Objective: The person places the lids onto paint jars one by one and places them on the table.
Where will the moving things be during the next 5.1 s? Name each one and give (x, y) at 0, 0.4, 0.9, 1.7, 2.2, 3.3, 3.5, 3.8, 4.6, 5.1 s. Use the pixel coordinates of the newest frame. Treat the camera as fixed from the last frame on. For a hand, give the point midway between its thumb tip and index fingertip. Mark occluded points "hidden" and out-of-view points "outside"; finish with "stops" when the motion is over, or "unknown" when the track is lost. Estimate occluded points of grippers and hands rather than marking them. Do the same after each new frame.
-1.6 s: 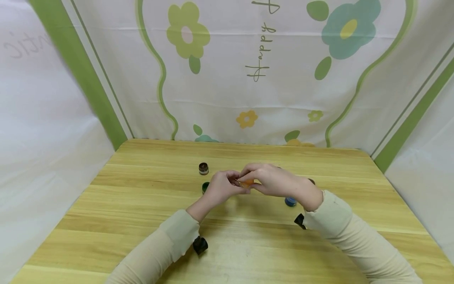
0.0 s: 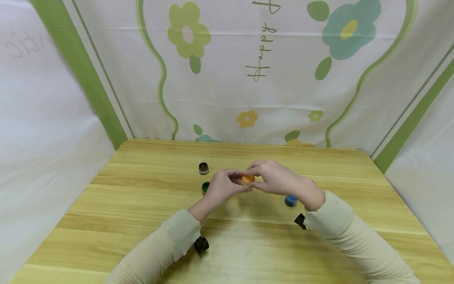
orange paint jar: (246, 183) (245, 182) (245, 180) (264, 183) (274, 184) (275, 192) stops
orange jar lid: (248, 178) (248, 178) (248, 176) (267, 177) (276, 180) (275, 188) stops
left hand: (251, 184) (249, 185) (248, 182) (227, 176) (211, 179) (207, 187) (209, 189) (210, 190) (208, 188) (211, 186)
right hand: (245, 183) (244, 182) (246, 179) (262, 181) (272, 184) (272, 191) (273, 191) (276, 188) (305, 189) (311, 200)

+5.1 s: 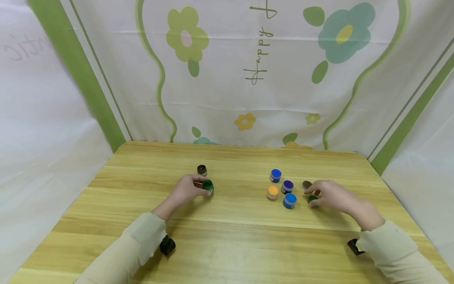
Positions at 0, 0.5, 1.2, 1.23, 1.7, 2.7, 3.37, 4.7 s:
green paint jar: (208, 187) (211, 187) (216, 189) (217, 189) (222, 188) (237, 188) (238, 190) (242, 190)
green jar lid: (313, 200) (313, 201) (308, 189) (307, 189) (297, 187) (256, 183) (241, 186) (245, 187)
left hand: (209, 188) (213, 188) (218, 191) (219, 191) (224, 191) (240, 190) (242, 191) (246, 192)
right hand: (308, 202) (309, 205) (305, 194) (304, 193) (294, 192) (253, 188) (239, 191) (243, 192)

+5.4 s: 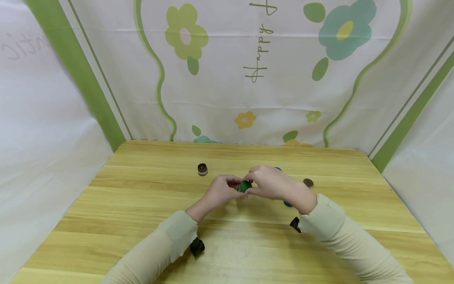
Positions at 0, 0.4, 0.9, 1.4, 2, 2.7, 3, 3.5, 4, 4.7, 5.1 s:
green paint jar: (243, 189) (243, 188) (240, 187) (241, 187) (241, 186) (238, 183) (244, 184) (251, 189) (256, 198) (257, 206) (256, 206)
green jar lid: (245, 185) (246, 184) (244, 184) (244, 184) (244, 183) (240, 180) (246, 180) (253, 184) (258, 194) (258, 202) (257, 203)
left hand: (247, 190) (247, 190) (245, 189) (246, 189) (246, 188) (242, 185) (239, 181) (226, 174) (200, 159) (199, 163) (201, 167)
right hand: (245, 191) (246, 188) (240, 188) (241, 187) (240, 187) (237, 182) (242, 183) (250, 187) (255, 198) (256, 206) (255, 207)

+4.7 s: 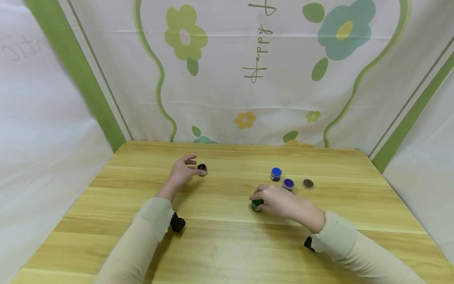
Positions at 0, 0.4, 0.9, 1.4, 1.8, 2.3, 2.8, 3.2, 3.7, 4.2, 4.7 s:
brown paint jar: (202, 170) (202, 170) (202, 171) (202, 172) (205, 172) (212, 174) (217, 176) (220, 178) (223, 180) (225, 180) (230, 180)
brown jar lid: (308, 183) (308, 183) (308, 183) (308, 183) (308, 183) (308, 183) (308, 183) (309, 183) (308, 180) (300, 174) (286, 174)
left hand: (199, 164) (201, 167) (204, 171) (204, 172) (208, 172) (214, 176) (220, 177) (224, 180) (227, 180) (229, 180) (233, 180)
right hand: (255, 207) (254, 207) (254, 208) (256, 200) (265, 194) (284, 183) (301, 180) (305, 185) (306, 182) (297, 177) (284, 177)

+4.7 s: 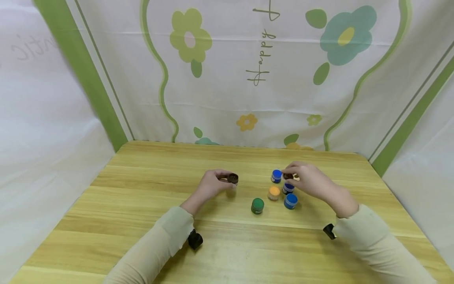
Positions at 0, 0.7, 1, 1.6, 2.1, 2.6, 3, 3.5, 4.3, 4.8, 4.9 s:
brown paint jar: (233, 181) (238, 183) (239, 185) (241, 187) stops
brown jar lid: (288, 176) (258, 177) (250, 180) (245, 182) stops
left hand: (235, 181) (240, 185) (242, 187) (245, 188) stops
right hand: (285, 179) (254, 181) (246, 185) stops

